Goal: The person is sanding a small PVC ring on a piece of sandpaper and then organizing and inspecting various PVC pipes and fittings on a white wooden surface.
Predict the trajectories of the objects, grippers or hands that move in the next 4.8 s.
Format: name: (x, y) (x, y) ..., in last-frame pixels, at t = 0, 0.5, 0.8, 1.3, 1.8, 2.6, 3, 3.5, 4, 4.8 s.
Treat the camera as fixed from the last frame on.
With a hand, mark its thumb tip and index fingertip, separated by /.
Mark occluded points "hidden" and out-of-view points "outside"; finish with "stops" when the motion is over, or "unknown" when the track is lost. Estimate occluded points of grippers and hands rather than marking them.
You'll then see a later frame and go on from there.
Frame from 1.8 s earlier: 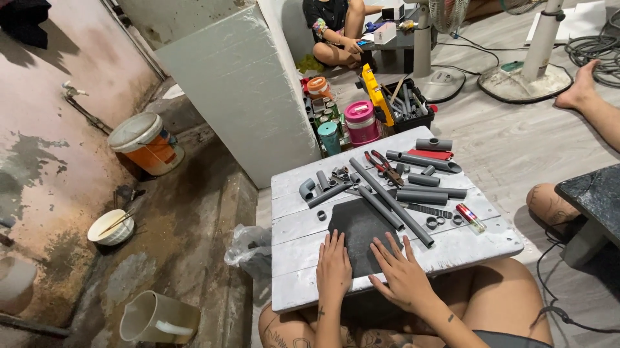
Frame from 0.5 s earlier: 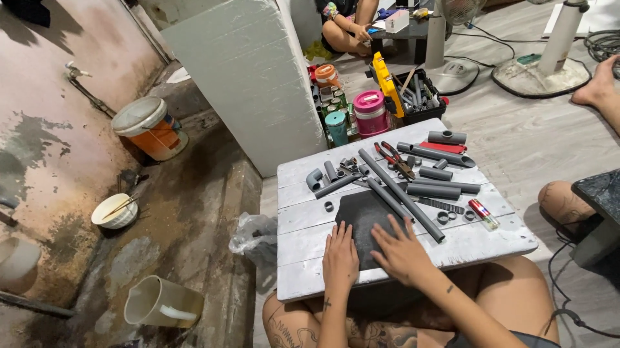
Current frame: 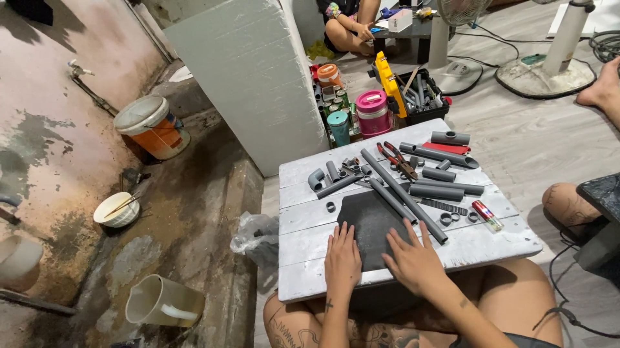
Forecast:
small gray PVC ring: hidden hidden hidden hidden (383, 234) (382, 244) (395, 244) (393, 241) (391, 246) (383, 220)
right hand: (382, 260)/(388, 236) (374, 272)/(381, 248) (384, 268)/(395, 245) (370, 271)/(379, 247) (399, 254)/(396, 238) (392, 264)/(380, 244) (404, 275)/(391, 244) (401, 276)/(391, 244) (394, 279)/(387, 248) (384, 249)/(384, 224)

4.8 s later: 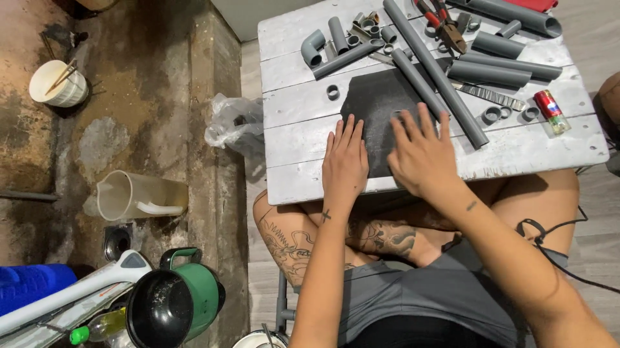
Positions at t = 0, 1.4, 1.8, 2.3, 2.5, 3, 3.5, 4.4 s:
right hand: (396, 154)/(398, 121) (382, 191)/(390, 156) (392, 147)/(395, 116) (384, 151)/(383, 118) (399, 177)/(402, 144) (406, 164)/(409, 131) (408, 167)/(411, 133) (388, 154)/(387, 123)

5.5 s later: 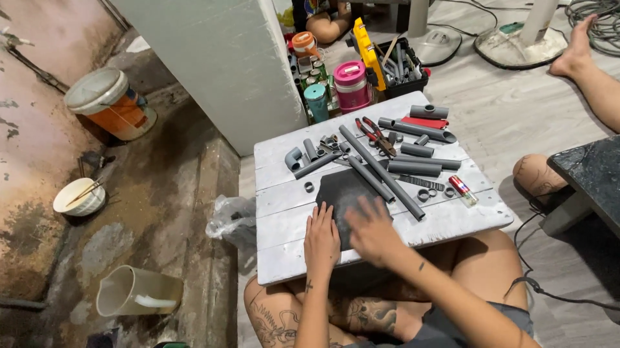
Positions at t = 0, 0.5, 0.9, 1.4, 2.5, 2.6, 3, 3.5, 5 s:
right hand: (357, 235)/(352, 213) (357, 244)/(346, 222) (366, 234)/(365, 210) (358, 247)/(358, 221) (355, 254)/(355, 227) (368, 239)/(372, 214) (361, 233)/(370, 210) (357, 227)/(367, 205) (360, 260)/(355, 229)

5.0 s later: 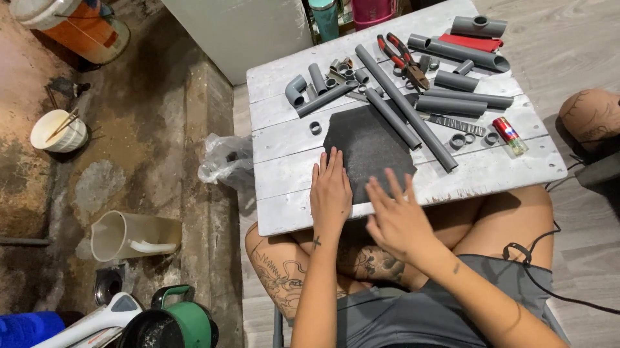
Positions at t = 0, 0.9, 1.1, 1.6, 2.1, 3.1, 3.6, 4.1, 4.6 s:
right hand: (372, 215)/(368, 181) (371, 207)/(364, 174) (375, 180)/(371, 151) (374, 180)/(371, 148) (372, 181)/(370, 150) (368, 185)/(364, 158) (416, 196)/(406, 160) (427, 204)/(412, 175) (419, 204)/(400, 176)

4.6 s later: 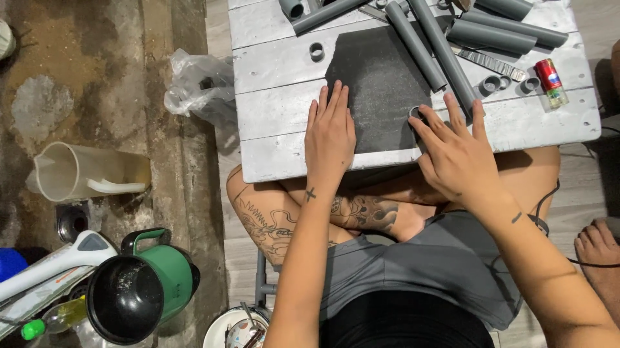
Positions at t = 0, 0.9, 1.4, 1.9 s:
small gray PVC ring: (417, 114) (404, 127) stops
right hand: (428, 151)/(411, 116) (413, 171)/(397, 129) (411, 169)/(398, 128) (407, 170)/(395, 130)

